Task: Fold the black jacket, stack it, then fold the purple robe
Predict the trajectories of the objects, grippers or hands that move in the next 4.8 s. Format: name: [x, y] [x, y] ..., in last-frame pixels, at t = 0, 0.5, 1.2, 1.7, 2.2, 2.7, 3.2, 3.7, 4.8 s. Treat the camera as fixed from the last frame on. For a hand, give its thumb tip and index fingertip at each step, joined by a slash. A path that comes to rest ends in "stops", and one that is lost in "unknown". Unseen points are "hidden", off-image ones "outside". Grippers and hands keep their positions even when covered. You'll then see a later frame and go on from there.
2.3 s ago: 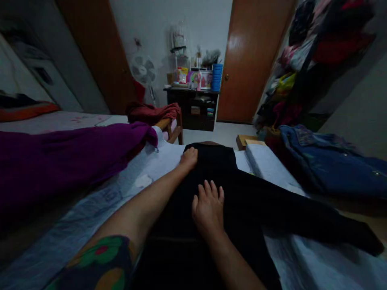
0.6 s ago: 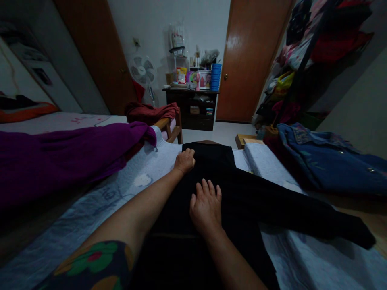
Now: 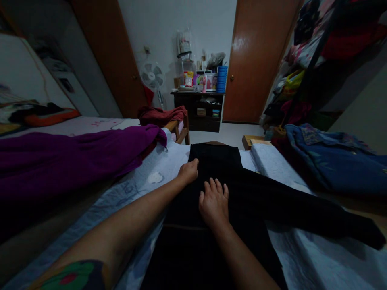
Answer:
black jacket: [216, 209] [218, 209] [217, 209] [216, 211] [217, 212] [217, 211] [216, 210] [215, 213] [215, 224]
left hand: [194, 168]/[198, 163] [199, 165]/[201, 159] [201, 170]/[201, 165] [197, 203]/[197, 187] [185, 209]/[189, 208] [189, 196]/[189, 197] [197, 202]/[199, 189] [198, 209]/[200, 198] [199, 249]/[197, 220]

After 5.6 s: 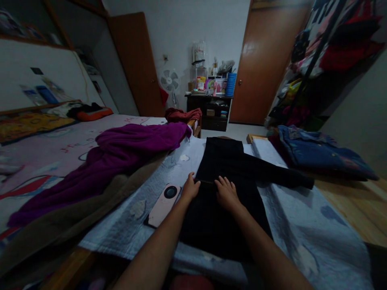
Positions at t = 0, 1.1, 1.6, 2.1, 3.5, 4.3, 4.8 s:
left hand: [198, 181]/[195, 172] [197, 181]/[197, 177] [216, 191]/[217, 183] [236, 210]/[234, 197] [221, 205]/[229, 195] [236, 192]/[230, 199] [234, 203]/[243, 202]
right hand: [219, 192]/[214, 180] [212, 198]/[205, 194] [240, 196]/[237, 188] [252, 194]/[254, 186] [246, 205]/[242, 195] [246, 211]/[241, 200] [247, 212]/[242, 200]

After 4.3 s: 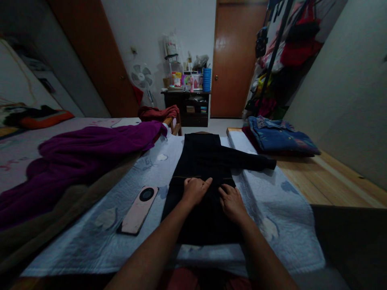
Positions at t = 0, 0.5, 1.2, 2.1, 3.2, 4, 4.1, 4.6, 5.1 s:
left hand: [210, 182]/[206, 190] [210, 193]/[219, 190] [207, 186]/[217, 183] [207, 185]/[214, 186] [215, 189]/[214, 187] [210, 187]/[214, 185] stops
right hand: [222, 198]/[217, 189] [222, 199]/[218, 189] [218, 196]/[215, 186] [217, 196]/[214, 184] [222, 196]/[217, 190] [217, 184]/[229, 173] [217, 184]/[229, 172] [222, 184]/[231, 170] [227, 185]/[231, 169]

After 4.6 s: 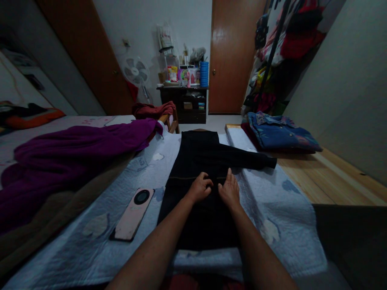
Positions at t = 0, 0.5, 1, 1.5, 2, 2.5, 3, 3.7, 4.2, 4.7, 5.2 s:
right hand: [221, 184]/[230, 169] [226, 185]/[230, 168] [228, 184]/[233, 171] [217, 184]/[232, 172] [221, 183]/[230, 171] [225, 184]/[229, 170] [230, 186]/[231, 170] [223, 186]/[220, 182] [221, 195]/[220, 189] [215, 194]/[213, 185] [217, 194]/[213, 190]

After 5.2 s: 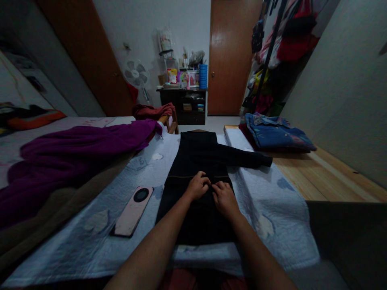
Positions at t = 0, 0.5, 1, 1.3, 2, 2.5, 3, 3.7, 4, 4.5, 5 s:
right hand: [214, 192]/[210, 188] [213, 193]/[210, 185] [213, 192]/[210, 187] [215, 192]/[213, 182] [213, 193]/[209, 186] [213, 194]/[208, 184] [213, 194]/[208, 187] [213, 192]/[211, 184] [213, 192]/[211, 186] [220, 188]/[219, 180] [218, 189]/[218, 185]

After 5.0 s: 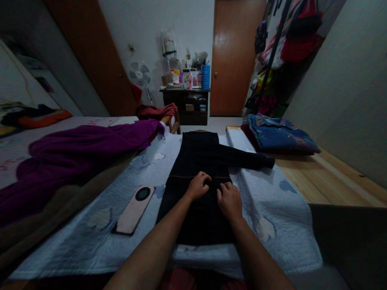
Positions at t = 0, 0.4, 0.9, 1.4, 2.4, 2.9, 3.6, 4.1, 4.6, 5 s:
left hand: [206, 187]/[212, 182] [206, 186]/[212, 182] [206, 186]/[212, 182] [206, 186]/[212, 182] [207, 186]/[211, 175] [213, 182]/[208, 171] [216, 186]/[223, 181] [225, 204]/[227, 188] stops
right hand: [219, 190]/[219, 186] [222, 188]/[222, 184] [223, 188]/[226, 183] [218, 191]/[218, 181] [214, 192]/[212, 185] [221, 188]/[219, 187] [232, 192]/[224, 187] [229, 191]/[229, 181] [228, 206]/[228, 190] [229, 212]/[229, 197]

